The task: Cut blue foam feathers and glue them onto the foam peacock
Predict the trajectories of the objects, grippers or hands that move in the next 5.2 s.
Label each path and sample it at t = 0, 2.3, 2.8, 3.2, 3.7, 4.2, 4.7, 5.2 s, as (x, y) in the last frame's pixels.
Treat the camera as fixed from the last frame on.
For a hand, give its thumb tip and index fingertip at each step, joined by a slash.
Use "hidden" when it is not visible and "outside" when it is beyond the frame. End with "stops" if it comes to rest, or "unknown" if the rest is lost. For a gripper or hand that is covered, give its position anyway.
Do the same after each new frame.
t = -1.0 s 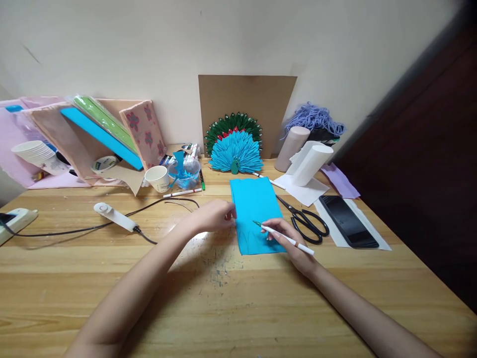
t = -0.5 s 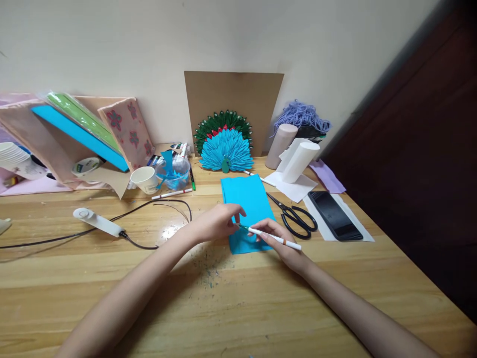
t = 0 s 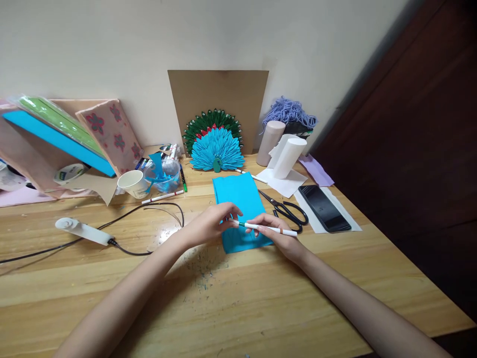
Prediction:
white marker pen: (267, 229) (252, 208) stops
black scissors: (282, 210) (266, 210) (250, 224) (278, 208) (276, 217) (279, 218) (260, 234) (261, 236)
large blue foam sheet: (241, 208) (241, 208) (232, 207) (234, 190) (248, 205) (262, 208) (232, 174) (252, 186)
right hand: (257, 226)/(251, 225) (257, 218)/(268, 219) (253, 230)/(256, 226) (258, 211)/(265, 217) (254, 218)/(254, 214) (255, 216)/(257, 216) (274, 228)/(251, 241) (264, 234)/(251, 244)

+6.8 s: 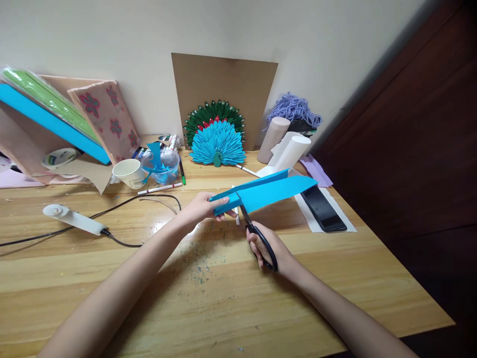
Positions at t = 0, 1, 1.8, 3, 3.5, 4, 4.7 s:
white marker pen: (237, 216) (237, 216) (227, 185) (213, 175) stops
black scissors: (255, 233) (255, 231) (279, 210) (271, 210) (252, 199) (249, 201) (245, 204)
large blue foam sheet: (265, 192) (251, 202) (241, 177) stops
small blue foam strip: hidden hidden (253, 221) (248, 231) (231, 216) (233, 217) (214, 210)
left hand: (235, 203)/(231, 212) (233, 211)/(233, 219) (239, 210)/(240, 197) unknown
right hand: (247, 232)/(248, 240) (251, 231)/(247, 237) (257, 216)/(264, 215) (255, 219)/(258, 215) (242, 199)/(240, 198) unknown

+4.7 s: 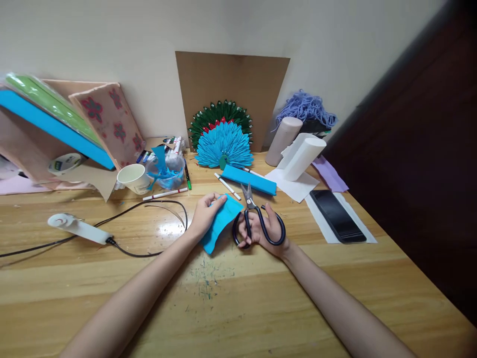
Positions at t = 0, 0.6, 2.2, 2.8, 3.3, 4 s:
black scissors: (255, 214) (249, 228) (251, 227) (252, 220) (250, 223) (248, 225)
small blue foam strip: (221, 221) (216, 218) hidden (218, 194) (212, 192) (213, 199)
left hand: (227, 198)/(222, 208) (215, 196)/(211, 207) unknown
right hand: (263, 202)/(243, 223) (257, 211)/(238, 242) (260, 216)/(245, 239) (264, 210)/(246, 231) (262, 213)/(244, 234) (261, 215)/(240, 238)

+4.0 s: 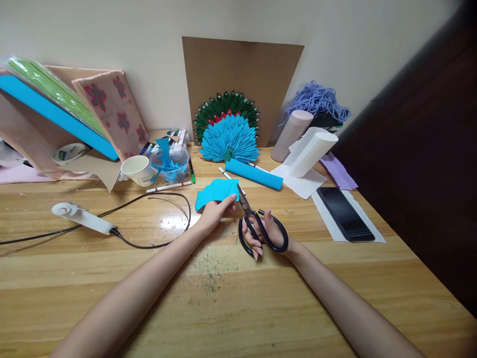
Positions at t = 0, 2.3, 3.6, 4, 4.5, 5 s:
small blue foam strip: (218, 192) hidden (228, 190) (228, 190) (226, 191) (228, 194)
right hand: (268, 209)/(244, 232) (260, 210)/(246, 230) (267, 212)/(245, 233) (263, 217)/(246, 236) (259, 218)/(244, 235) (267, 218)/(245, 237)

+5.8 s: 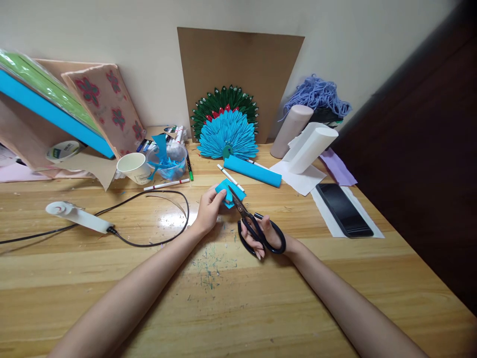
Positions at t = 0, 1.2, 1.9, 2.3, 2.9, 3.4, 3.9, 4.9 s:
small blue foam strip: (230, 193) (233, 191) (237, 194) (248, 195) (245, 195) (231, 198) (231, 198) (231, 185)
small blue foam feather: hidden hidden hidden hidden hidden (216, 183) (208, 187) (192, 195)
left hand: (226, 189)/(226, 203) (226, 190)/(225, 202) (234, 190)/(235, 204) (238, 194)/(235, 209) (236, 192)/(234, 207) (215, 181)/(210, 196) (201, 186)/(199, 188) (233, 183)/(228, 189)
right hand: (265, 216)/(244, 235) (261, 217)/(243, 232) (275, 226)/(242, 235) (276, 226)/(239, 233) (264, 228)/(241, 231) (265, 225)/(242, 231) (266, 222)/(242, 230) (270, 220)/(240, 230)

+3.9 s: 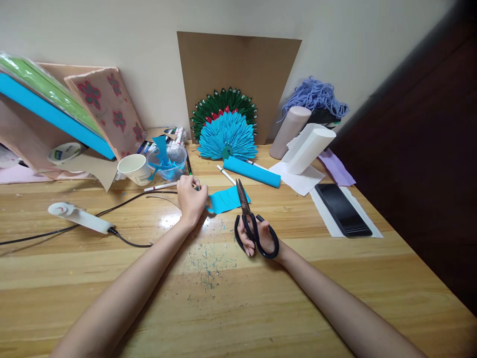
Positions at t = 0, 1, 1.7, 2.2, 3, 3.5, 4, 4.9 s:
small blue foam strip: (227, 200) (230, 186) (211, 176) (216, 180) (217, 181) (219, 183) (218, 183) (216, 179)
small blue foam feather: (207, 188) (192, 195) stops
left hand: (200, 187)/(198, 189) (233, 184)/(228, 189) (227, 180)/(225, 188) (231, 186)/(230, 192) (234, 186)/(234, 194) (236, 188)/(235, 198) (236, 188)/(236, 196) (231, 184)/(229, 190)
right hand: (265, 222)/(241, 230) (269, 220)/(240, 230) (270, 210)/(236, 230) (268, 217)/(235, 234) (269, 217)/(236, 232) (269, 217)/(235, 232) (269, 216)/(236, 231) (256, 221)/(240, 230)

